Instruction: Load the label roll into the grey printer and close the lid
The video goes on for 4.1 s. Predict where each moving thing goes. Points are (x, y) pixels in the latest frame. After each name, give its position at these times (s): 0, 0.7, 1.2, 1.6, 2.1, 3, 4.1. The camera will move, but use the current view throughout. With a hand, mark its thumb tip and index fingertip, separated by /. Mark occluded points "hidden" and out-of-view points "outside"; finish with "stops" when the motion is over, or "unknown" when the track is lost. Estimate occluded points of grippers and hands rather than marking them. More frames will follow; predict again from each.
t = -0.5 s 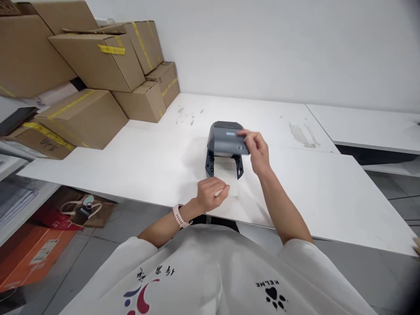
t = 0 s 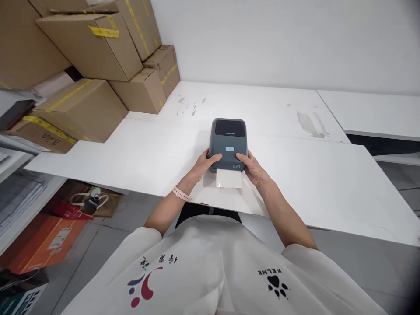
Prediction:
white label roll: (227, 141) (227, 141) (227, 141) (227, 141) (227, 141) (270, 144) (226, 136)
grey label printer with hinged lid: (229, 145) (229, 144) (229, 144) (229, 144) (230, 117) stops
left hand: (223, 154)/(221, 150) (229, 180)/(223, 185) (210, 164)/(210, 168) (204, 153)/(208, 145) (215, 145)/(210, 137) (212, 145)/(212, 144) (212, 145)/(211, 143)
right hand: (235, 153)/(235, 146) (233, 153)/(246, 139) (226, 154)/(240, 128) (255, 150)/(249, 140) (244, 96)/(264, 74) (261, 152)/(262, 130) (230, 146)/(222, 129)

